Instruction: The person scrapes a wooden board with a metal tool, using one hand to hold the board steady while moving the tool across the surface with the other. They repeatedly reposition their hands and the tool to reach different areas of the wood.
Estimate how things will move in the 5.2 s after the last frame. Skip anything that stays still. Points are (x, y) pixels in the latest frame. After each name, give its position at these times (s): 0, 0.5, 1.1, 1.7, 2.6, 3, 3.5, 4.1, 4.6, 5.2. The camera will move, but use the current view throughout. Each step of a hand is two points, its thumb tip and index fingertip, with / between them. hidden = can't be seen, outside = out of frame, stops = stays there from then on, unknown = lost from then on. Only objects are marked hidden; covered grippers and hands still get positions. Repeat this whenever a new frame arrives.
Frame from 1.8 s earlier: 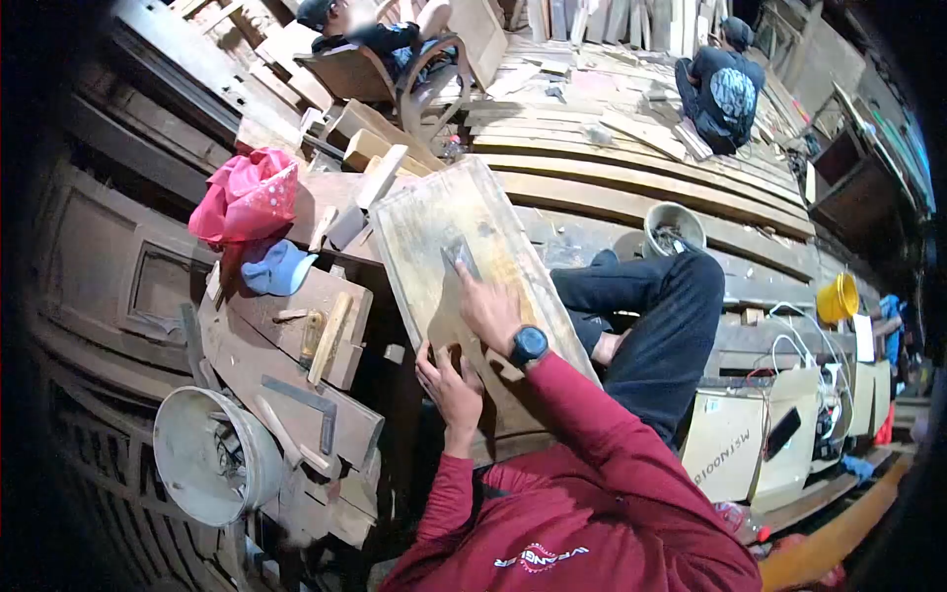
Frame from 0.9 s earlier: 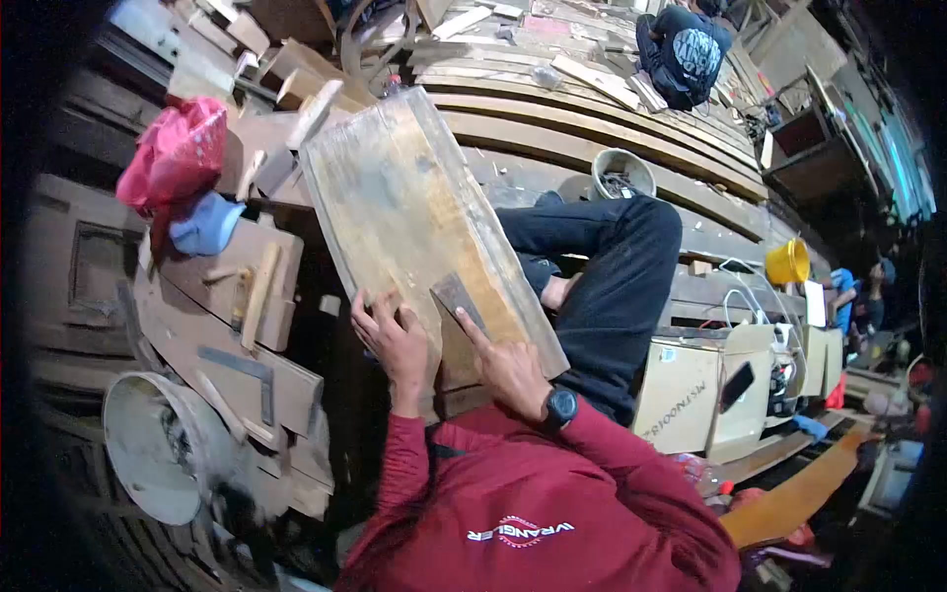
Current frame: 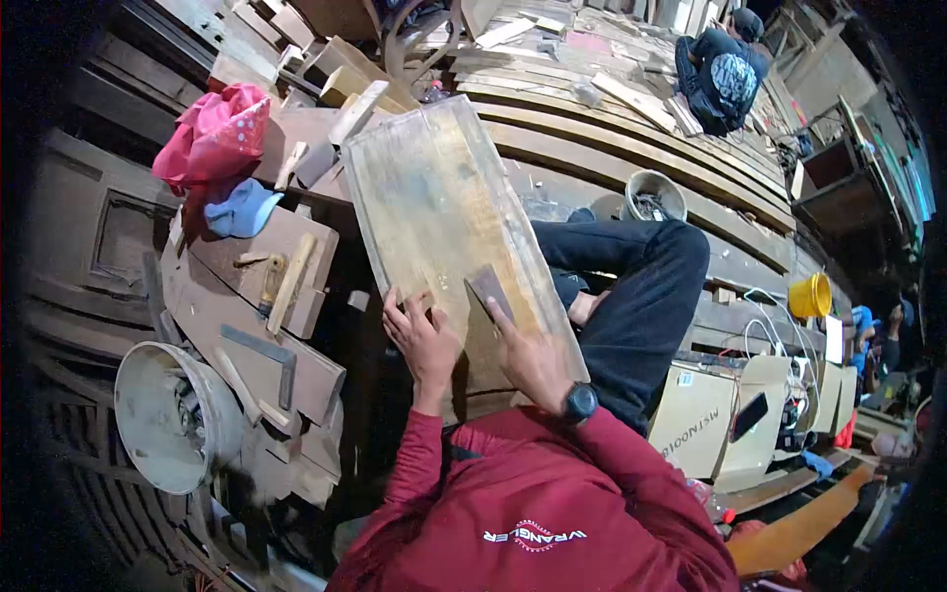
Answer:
metal scraper with dark handle: (494, 302) (486, 296) (447, 233) (450, 227) (430, 201) (444, 213) (423, 164) (432, 165) (429, 150) (426, 160)
rectangular wooden board: (453, 252) (449, 248) (442, 241) stops
right hand: (505, 339)/(493, 295) (491, 326)/(484, 287) (453, 258)/(444, 226) (453, 252)/(446, 219) (434, 223)/(427, 189) (447, 242)/(440, 206) (426, 189)/(420, 156) (432, 183)/(427, 159) (431, 167)/(428, 153) (432, 178)/(424, 156)

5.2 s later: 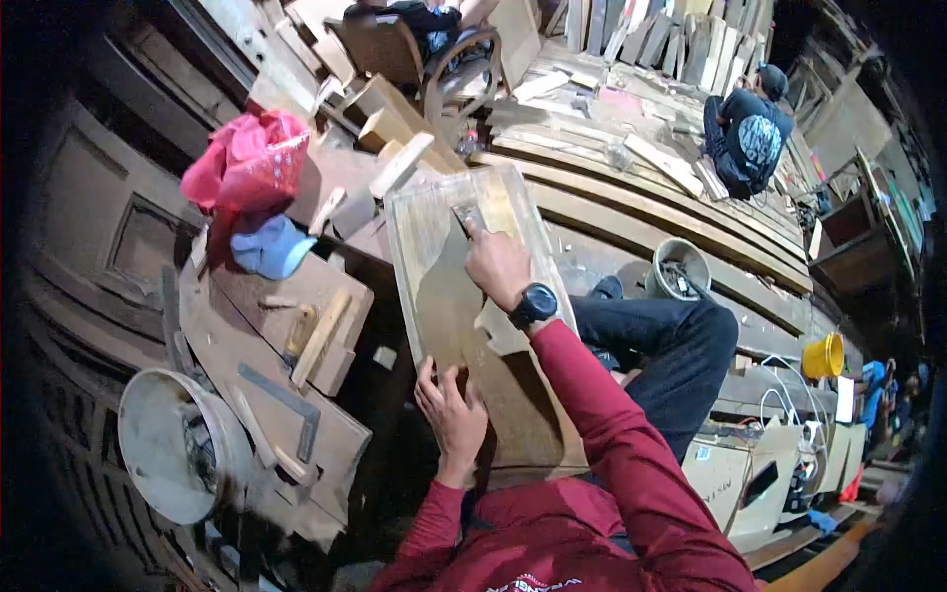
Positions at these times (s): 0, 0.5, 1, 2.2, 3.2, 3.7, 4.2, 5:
metal scraper with dark handle: (475, 231) (479, 247) (503, 274) (593, 324) (586, 350) (481, 223) (476, 229) (493, 284)
rectangular wooden board: (482, 312) (482, 312) (485, 309) (491, 329) (483, 335) (488, 323) (484, 329) (492, 346)
left hand: (469, 385)/(453, 368) (471, 382)/(455, 366) (460, 376)/(436, 361) (439, 378)/(417, 364) (458, 393)/(427, 372) (479, 388)/(457, 365) (476, 387)/(454, 363) (462, 369)/(450, 355)
right hand: (480, 251)/(472, 226) (478, 264)/(475, 248) (506, 286)/(504, 266) (595, 359)/(604, 323) (587, 389)/(590, 351) (484, 237)/(484, 224) (472, 245)/(478, 231) (499, 305)/(498, 280)

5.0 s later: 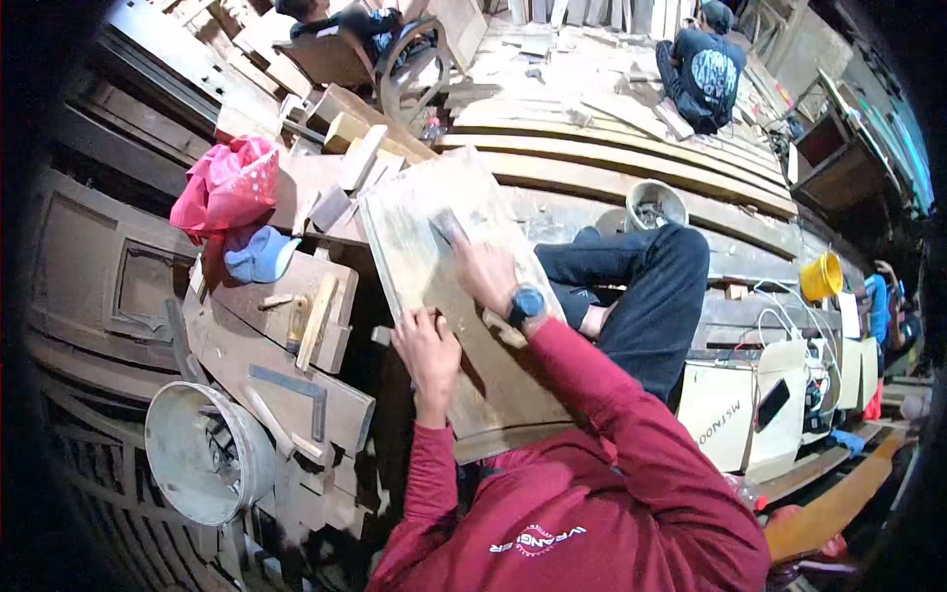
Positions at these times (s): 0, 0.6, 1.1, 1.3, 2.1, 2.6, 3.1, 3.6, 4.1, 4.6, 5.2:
metal scraper with dark handle: (456, 240) (475, 281) (489, 313) (489, 313) (494, 321) (509, 354) (501, 351) (493, 323) (475, 291) (492, 307) (503, 297)
left hand: (441, 320)/(429, 310) (434, 252)/(426, 238) (497, 345)/(503, 316) (499, 344)/(504, 318) (420, 232)/(423, 225) (422, 234)/(425, 229) (420, 233)/(425, 229) (418, 232)/(425, 227) (412, 229)/(420, 226) (421, 226)/(425, 223) (422, 228)/(429, 224)
right hand: (464, 257)/(460, 236) (488, 324)/(482, 282) (500, 352)/(504, 319) (504, 358)/(507, 321) (496, 351)/(493, 332) (510, 384)/(508, 381) (499, 383)/(502, 381) (491, 356)/(493, 352) (473, 322)/(477, 318) (498, 339)/(497, 335) (509, 333)/(508, 331)

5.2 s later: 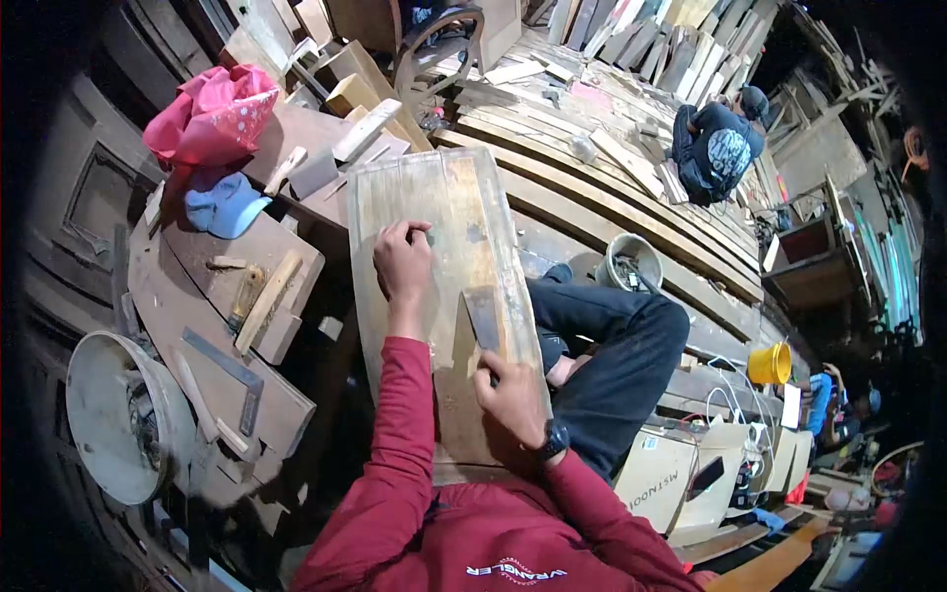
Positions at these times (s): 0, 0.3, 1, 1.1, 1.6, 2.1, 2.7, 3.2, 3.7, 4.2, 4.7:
metal scraper with dark handle: (487, 334) (495, 386) (483, 364) (484, 362) (484, 355) (486, 365) (498, 382) (485, 349) (490, 376) (499, 399) (491, 373)
left hand: (414, 232)/(423, 229) (415, 231)/(423, 227) (407, 241)/(414, 237) (402, 239)/(410, 235) (392, 248)/(399, 241) (360, 345)/(379, 338) (358, 337)/(351, 326) (423, 206)/(434, 204) (429, 210)/(438, 208) stops
right hand: (485, 375)/(483, 372) (488, 422)/(489, 419) (484, 409)/(484, 402) (486, 407)/(486, 401) (486, 404)/(487, 396) (497, 410)/(492, 403) (503, 425)/(502, 420) (487, 391)/(481, 383) (493, 414)/(487, 407) (496, 435)/(492, 431) (490, 410)/(488, 406)

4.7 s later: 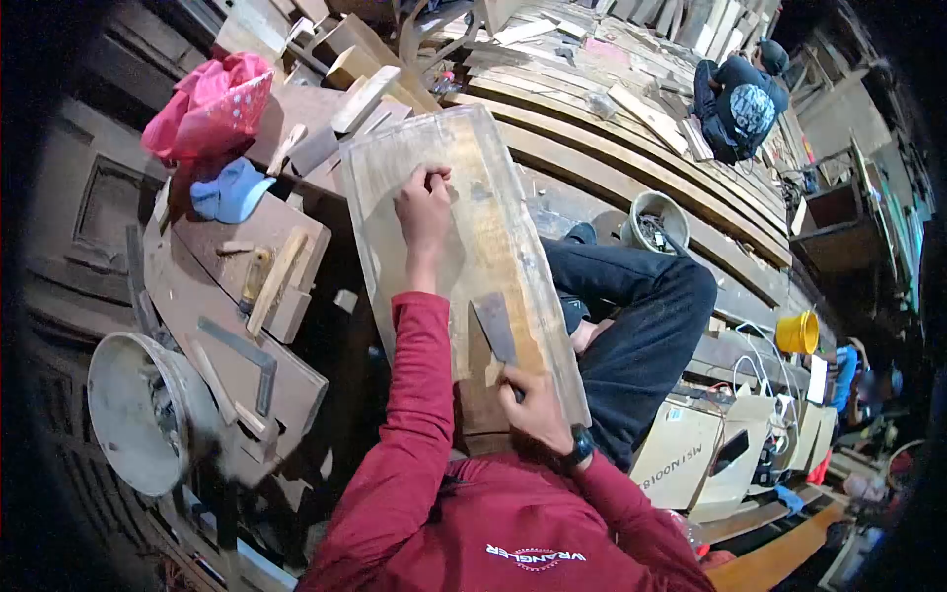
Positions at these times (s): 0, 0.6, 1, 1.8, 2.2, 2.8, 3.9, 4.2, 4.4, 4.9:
metal scraper with dark handle: (502, 342) (498, 333) (473, 263) (480, 346) (471, 303) (486, 254) (484, 256) (494, 343) (490, 332) (506, 365)
right hand: (501, 382)/(499, 378) (493, 390)/(494, 384) (465, 303)/(468, 302) (498, 404)/(467, 370) (484, 353)/(497, 355) (495, 311)/(506, 309) (504, 321)/(511, 316) (508, 394)/(513, 388) (506, 383)/(513, 378) (514, 411)/(523, 406)

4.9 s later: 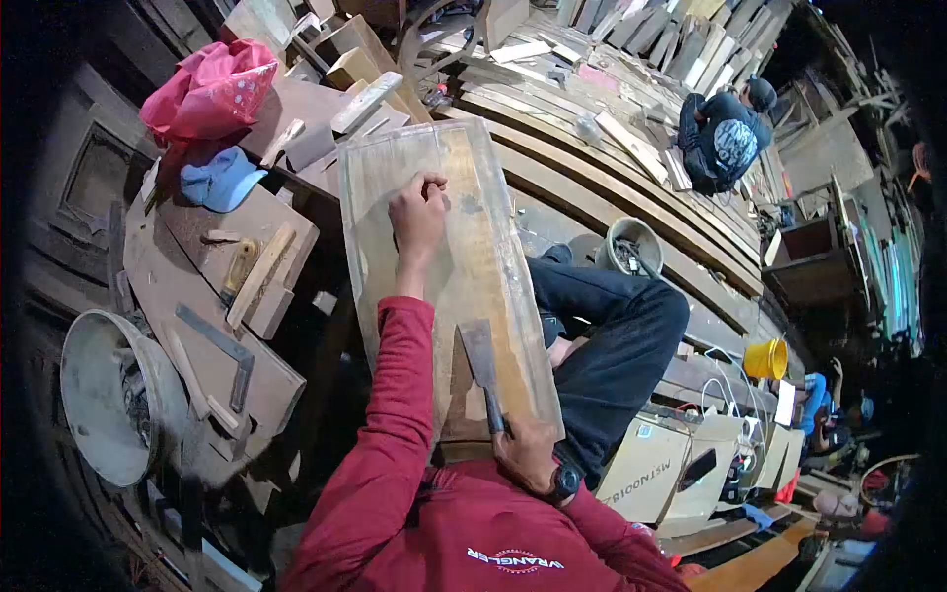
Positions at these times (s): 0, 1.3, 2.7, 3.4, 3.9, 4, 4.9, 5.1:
metal scraper with dark handle: (485, 374) (479, 308) (475, 287) (481, 339) (467, 293) (468, 340) (460, 293) (464, 307)
left hand: (430, 185)/(438, 184) (433, 184)/(440, 184) (432, 185)/(439, 185) (432, 185)/(440, 184) (418, 181)/(428, 178) (415, 180)/(424, 178) (404, 184)/(413, 182) (404, 186)/(413, 183)
right hand: (492, 420)/(501, 415) (490, 357)/(504, 339) (476, 341)/(490, 336) (485, 384)/(496, 379) (469, 347)/(481, 343) (475, 389)/(484, 380) (465, 341)/(476, 339) (478, 353)/(480, 351)

